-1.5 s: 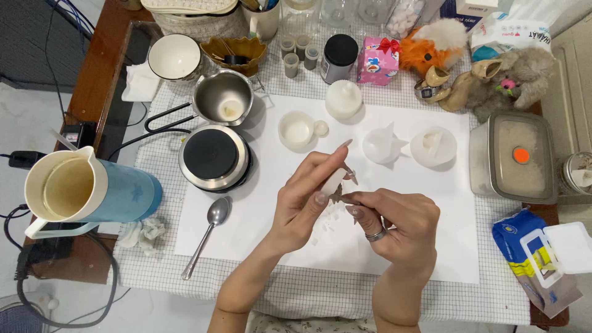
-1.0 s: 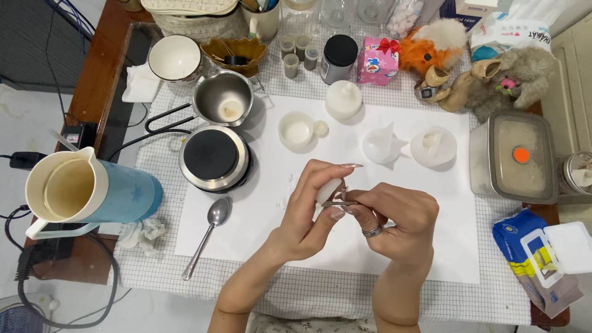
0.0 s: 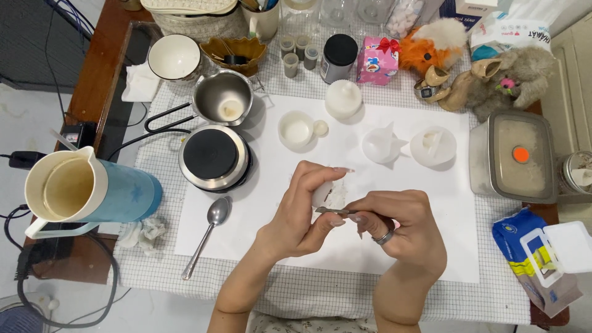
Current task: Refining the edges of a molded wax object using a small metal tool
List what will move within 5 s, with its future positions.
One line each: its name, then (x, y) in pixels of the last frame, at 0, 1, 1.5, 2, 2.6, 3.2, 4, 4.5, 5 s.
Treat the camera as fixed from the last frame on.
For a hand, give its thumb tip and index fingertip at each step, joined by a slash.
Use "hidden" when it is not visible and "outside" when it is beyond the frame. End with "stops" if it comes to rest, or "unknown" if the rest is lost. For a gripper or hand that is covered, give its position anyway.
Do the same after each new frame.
small white wax piece: (321, 194) (314, 201) (303, 204) (307, 181) (311, 198) (314, 203) (318, 213) (312, 215) (304, 189)
left hand: (341, 218)/(343, 171) (338, 214)/(334, 191) (335, 201)/(324, 195) (340, 208)/(321, 166) (344, 227)/(326, 185) (347, 221)/(331, 195) (348, 226)/(335, 204) (347, 218)/(329, 205) (347, 227)/(323, 172)
right hand: (354, 210)/(345, 219) (351, 205)/(345, 210) (346, 200)/(342, 206) (348, 200)/(342, 208) (351, 211)/(344, 218) (351, 207)/(346, 215) (354, 213)/(351, 225) (350, 207)/(350, 215) (348, 206)/(346, 218)

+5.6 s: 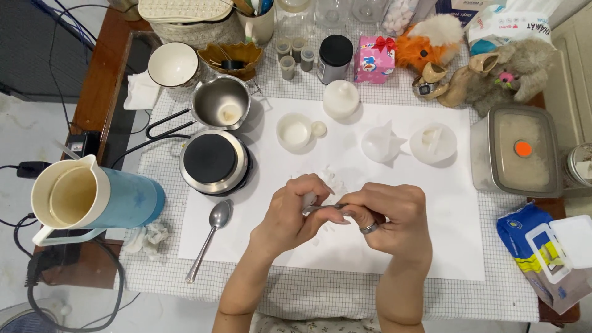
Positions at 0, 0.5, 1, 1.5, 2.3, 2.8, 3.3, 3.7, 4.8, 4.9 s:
small white wax piece: (308, 201) (300, 198) (308, 206) (304, 204) (301, 210) (294, 199) (311, 197) (304, 201) (309, 201) (313, 201)
thin metal carving tool: (337, 206) (336, 199) (336, 210) (338, 199) (334, 206) (328, 193) (337, 207) (335, 202) stops
left hand: (340, 214)/(323, 195) (332, 209)/(312, 189) (338, 218)/(322, 202) (332, 208)/(318, 193) (328, 212)/(319, 198) (320, 192)/(309, 184) (339, 209)/(332, 176) (334, 203)/(324, 190) (338, 205)/(323, 197) (340, 204)/(326, 194)
right hand: (345, 201)/(342, 212) (342, 196)/(338, 207) (339, 205)/(338, 215) (342, 196)/(341, 207) (333, 203)/(335, 210) (332, 191)/(333, 197) (342, 202)/(343, 212) (337, 198)/(337, 206) (342, 198)/(343, 211) (346, 198)/(346, 210)

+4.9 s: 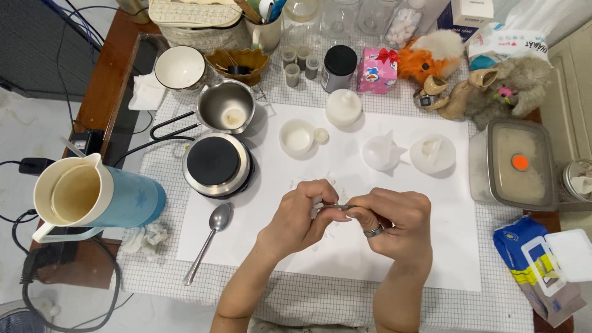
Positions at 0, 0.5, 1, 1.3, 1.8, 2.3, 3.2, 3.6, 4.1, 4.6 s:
small white wax piece: (316, 205) (314, 203) (307, 202) (299, 200) (300, 194) (315, 213) (294, 206) (277, 205) (293, 214) (312, 210)
thin metal carving tool: (343, 207) (338, 213) (338, 206) (331, 200) (336, 203) (340, 216) (326, 205) (309, 209) (317, 223) (328, 215)
left hand: (343, 210)/(329, 200) (345, 217)/(327, 198) (340, 213)/(320, 198) (332, 202)/(313, 193) (332, 200)/(319, 176) (343, 222)/(341, 192) (319, 208)/(310, 194) (299, 205)/(291, 198) (302, 214)/(298, 221) (317, 211)/(313, 219)
right hand: (349, 203)/(349, 215) (345, 207)/(347, 222) (340, 202)/(341, 210) (337, 197)/(335, 204) (341, 201)/(340, 209) (342, 213)/(341, 218) (324, 202)/(323, 201) (307, 209)/(309, 204) (320, 224)/(321, 222) (331, 220)/(332, 216)

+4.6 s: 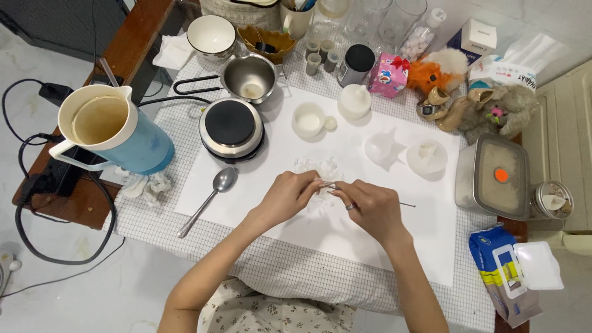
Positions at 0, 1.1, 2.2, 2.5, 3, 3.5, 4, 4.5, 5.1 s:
small white wax piece: (317, 181) (342, 154) (340, 158) (341, 147) (342, 157) (322, 140) (334, 145) (330, 148) (324, 144)
thin metal carving tool: (332, 186) (340, 165) (357, 166) (361, 158) (365, 157) (359, 167) (360, 161) (348, 161) (340, 164)
left hand: (322, 182)/(316, 190) (352, 161)/(361, 154) (355, 161)/(361, 160) (354, 151)/(350, 147) (352, 156)/(346, 162) (339, 139)/(338, 142) (354, 166)/(349, 147) (345, 142)/(338, 149) (335, 146)/(342, 125)
right hand: (335, 190)/(336, 188) (356, 167)/(347, 176) (357, 161)/(348, 166) (364, 153)/(356, 159) (363, 152)/(360, 158) (366, 167)/(361, 160) (369, 165)/(361, 160) (363, 162)/(353, 167) (350, 166)/(342, 171)

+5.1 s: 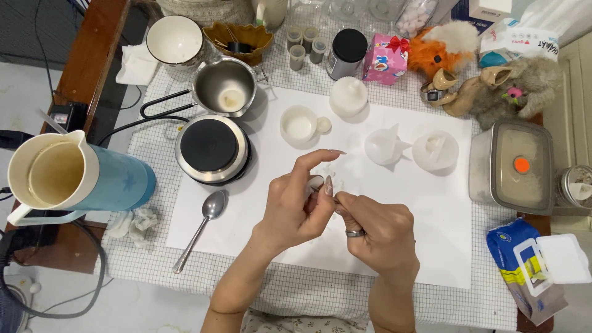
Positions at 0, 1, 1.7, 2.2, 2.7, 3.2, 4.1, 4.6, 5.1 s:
small white wax piece: (314, 183) (306, 186) (311, 180) (316, 181) (305, 183) (306, 187) (297, 190) (309, 167) (308, 180)
thin metal carving tool: (336, 199) hidden hidden hidden hidden hidden (308, 216) (357, 204) (370, 196)
left hand: (327, 183)/(334, 157) (340, 184)/(328, 187) (326, 177)/(327, 144) (328, 182)/(335, 138) (329, 177)/(325, 149) (322, 178)/(335, 167) (332, 205)/(321, 146) (315, 170)/(332, 136) (331, 177)/(349, 156)
right hand: (348, 200)/(340, 207) (344, 201)/(340, 197) (337, 199)/(330, 200) (324, 206)/(335, 233) (336, 195)/(330, 201) (333, 199)/(324, 205) (325, 221)/(318, 228) (365, 210)/(349, 209) (378, 201)/(364, 205)

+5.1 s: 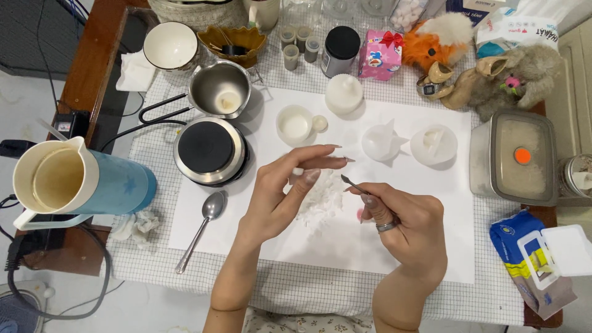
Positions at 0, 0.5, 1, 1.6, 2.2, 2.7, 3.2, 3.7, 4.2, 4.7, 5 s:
small white wax piece: (296, 174) (308, 192) (309, 202) (294, 194) (349, 197) (358, 194) (354, 190) (329, 174) (331, 176) (332, 194) (333, 201)
thin metal carving tool: (360, 189) (354, 192) (357, 192) (362, 204) (394, 200) (403, 188) (392, 197) (364, 206) (370, 207) (369, 213) (374, 220)
left hand: (318, 171)/(336, 149) (336, 183)/(343, 190) (350, 219)/(348, 182) (334, 189)/(336, 189) (350, 216)/(355, 154) (343, 208)/(340, 205) (346, 193)/(357, 188) (330, 183)/(346, 161) (338, 193)/(344, 152) (341, 205)/(347, 186) (345, 210)/(346, 205)
right hand: (368, 193)/(354, 198) (362, 196)/(349, 198) (370, 200)/(355, 194) (366, 204)/(347, 209) (356, 192)/(366, 188) (370, 183)/(377, 187) (368, 196)/(366, 175) (383, 202)/(372, 187) (360, 198)/(369, 179) (358, 206)/(356, 187) (359, 213)/(349, 192)

